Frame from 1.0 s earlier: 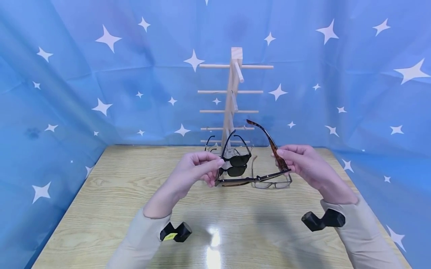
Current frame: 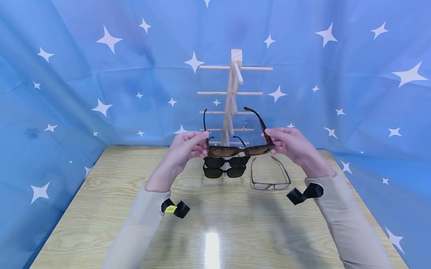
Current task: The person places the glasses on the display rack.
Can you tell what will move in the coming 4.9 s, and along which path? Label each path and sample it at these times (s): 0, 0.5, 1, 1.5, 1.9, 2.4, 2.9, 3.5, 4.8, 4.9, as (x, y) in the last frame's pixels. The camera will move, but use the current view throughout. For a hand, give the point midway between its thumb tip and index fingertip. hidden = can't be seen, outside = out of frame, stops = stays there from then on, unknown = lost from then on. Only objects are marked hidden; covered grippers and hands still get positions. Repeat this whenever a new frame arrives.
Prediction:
tortoiseshell sunglasses: (240, 151) (237, 132) (233, 128) stops
left hand: (213, 137) (212, 122) (210, 117) (209, 120) (207, 120) (204, 132) (213, 152) (235, 174) (260, 185) (260, 184)
right hand: (269, 134) (264, 120) (258, 117) (257, 119) (260, 119) (268, 128) (276, 142) (285, 158) (298, 173) (298, 174)

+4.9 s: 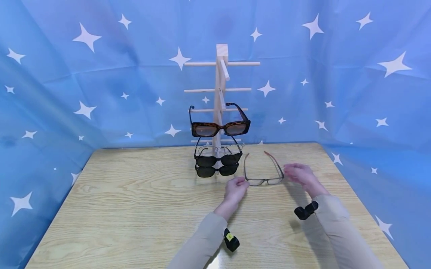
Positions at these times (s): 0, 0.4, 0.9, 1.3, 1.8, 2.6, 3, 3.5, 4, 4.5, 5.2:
gray clear-lens glasses with orange tips: (265, 180) (265, 180) (265, 182) (275, 191) (290, 206) (295, 203) (293, 196) (277, 179) (253, 159) (235, 130) (222, 107)
left hand: (253, 181) (252, 180) (253, 180) (259, 186) (270, 195) (271, 186) (267, 176) (247, 160) (222, 141) (208, 118) (198, 97)
right hand: (290, 168) (287, 171) (288, 171) (295, 178) (312, 189) (320, 179) (322, 168) (306, 149) (282, 128) (264, 104) (252, 89)

